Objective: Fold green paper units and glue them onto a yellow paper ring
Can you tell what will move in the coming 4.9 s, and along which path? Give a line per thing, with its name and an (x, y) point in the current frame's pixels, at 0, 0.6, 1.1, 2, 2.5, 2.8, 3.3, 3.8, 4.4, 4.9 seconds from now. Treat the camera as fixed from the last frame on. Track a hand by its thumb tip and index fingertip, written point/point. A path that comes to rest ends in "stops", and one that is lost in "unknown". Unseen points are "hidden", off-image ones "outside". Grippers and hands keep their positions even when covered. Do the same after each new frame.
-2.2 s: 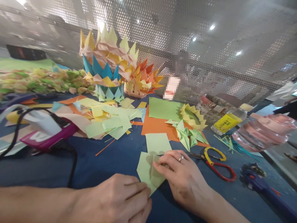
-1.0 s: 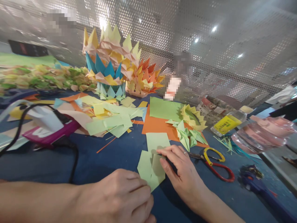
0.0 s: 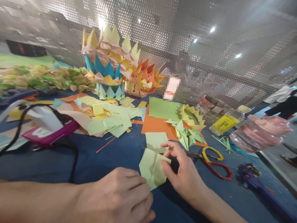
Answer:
light green origami paper: (153, 168) (155, 165) (147, 178) (149, 177) (149, 175) (149, 175) (148, 175) (149, 175) (149, 168) (149, 170)
left hand: (155, 210)/(148, 207) (144, 168)/(147, 168) (141, 167)/(145, 170) (136, 171)/(146, 178) (144, 178)/(143, 186) (146, 174)/(144, 181) (145, 170)/(143, 179) (146, 170)/(143, 179) (143, 191)/(148, 192) (145, 210)/(154, 197)
right hand: (166, 159)/(162, 149) (172, 170)/(161, 160) (161, 170)/(157, 179) (167, 181)/(153, 187) (156, 188)/(158, 192) (152, 178)/(156, 181) (151, 176)/(155, 179) (151, 175)/(155, 178) (151, 175)/(154, 172) (152, 174)/(155, 171)

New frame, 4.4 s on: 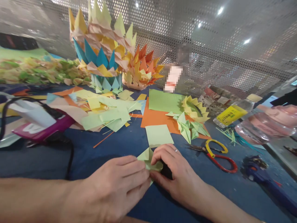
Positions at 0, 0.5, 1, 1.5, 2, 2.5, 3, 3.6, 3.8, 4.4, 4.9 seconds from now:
light green origami paper: (149, 163) (148, 165) (148, 167) (146, 165) (146, 165) (145, 168) (150, 172) (152, 175) (152, 176) (157, 151) (156, 159)
left hand: (142, 186)/(149, 187) (144, 206)/(154, 192) (144, 212)/(152, 198) (144, 198)/(144, 198) (133, 192)/(147, 182) (137, 157)/(148, 152) (141, 154)/(158, 152) (144, 162)/(155, 160) (143, 162)/(154, 158) (144, 151)/(153, 144) (144, 160)/(144, 162)
right hand: (152, 170)/(154, 167) (153, 169)/(155, 166) (157, 165)/(155, 165) (159, 170)/(144, 174) (158, 170)/(145, 174) (161, 174)/(146, 177) (162, 156)/(161, 156) (160, 158)/(161, 165) (162, 159)/(161, 159) (162, 163)/(161, 164) (169, 159)/(158, 158)

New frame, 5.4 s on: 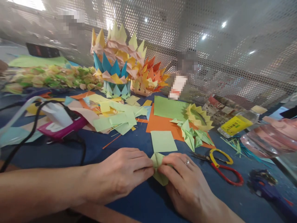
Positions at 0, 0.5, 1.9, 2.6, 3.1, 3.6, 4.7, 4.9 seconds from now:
left hand: (147, 174)/(155, 176) (146, 172)/(146, 181) (143, 180)/(139, 188) unknown
right hand: (171, 172)/(160, 173) (164, 176)/(158, 174) (160, 171)/(162, 180) (161, 167)/(165, 180) (161, 168)/(165, 179) (157, 187)/(167, 179) (161, 165)/(170, 179) (159, 169)/(170, 180)

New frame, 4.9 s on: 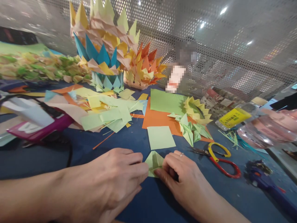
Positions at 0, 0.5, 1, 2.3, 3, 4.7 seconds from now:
light green origami paper: (154, 164) (156, 165) (156, 168) (165, 164) (160, 184) (156, 179)
left hand: (139, 189)/(144, 190) (141, 186)/(141, 190) (140, 187)/(133, 192) (162, 167)/(160, 160) (148, 184)/(148, 182) unknown
right hand: (157, 167)/(169, 178) (158, 171)/(166, 166) (169, 174)/(169, 163) (170, 162)/(167, 151) (165, 166)/(164, 172) (165, 171)/(155, 170)

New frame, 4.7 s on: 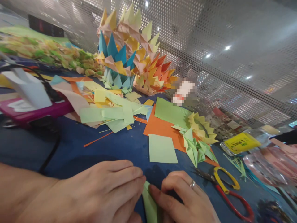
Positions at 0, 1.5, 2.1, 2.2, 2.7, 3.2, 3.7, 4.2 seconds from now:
light green origami paper: (151, 203) (157, 211) (157, 203) (157, 203) (166, 213) (160, 196) (160, 195) (158, 190)
right hand: (165, 193)/(152, 191) outside/(163, 219) (161, 214)/(160, 218) (164, 214)/(161, 220) (181, 193)/(172, 200) (173, 204)/(159, 194) (163, 204)/(160, 203) (161, 196)/(164, 207)

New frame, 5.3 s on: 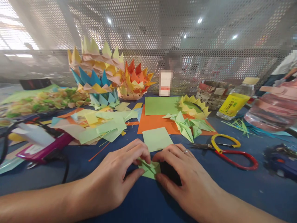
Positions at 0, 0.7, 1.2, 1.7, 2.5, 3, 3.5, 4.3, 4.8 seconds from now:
light green origami paper: (150, 169) (152, 169) (152, 170) (152, 171) (151, 172) (150, 175) (150, 184) (149, 182) (152, 178)
left hand: (139, 166)/(147, 166) (134, 181)/(149, 186) (134, 178)/(148, 187) (134, 178)/(151, 181) (134, 180)/(153, 181) (133, 182)/(151, 187) (130, 206)/(152, 213) (126, 222)/(146, 211) (131, 207)/(154, 211)
right hand: (161, 173)/(155, 168) (162, 167)/(155, 166) (168, 162)/(159, 163) (169, 157)/(163, 150) (163, 175)/(150, 171) (160, 169)/(154, 177) (157, 195)/(158, 209) (154, 181)/(158, 188) (155, 182)/(160, 183)

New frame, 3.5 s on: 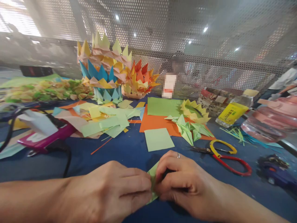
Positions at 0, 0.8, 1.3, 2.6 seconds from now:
left hand: (133, 200)/(153, 208) (129, 215)/(148, 206) (134, 202)/(156, 207) (127, 222)/outside
right hand: (160, 191)/(160, 204) (155, 179)/(160, 186) (156, 180)/(161, 181) (160, 176)/(156, 170)

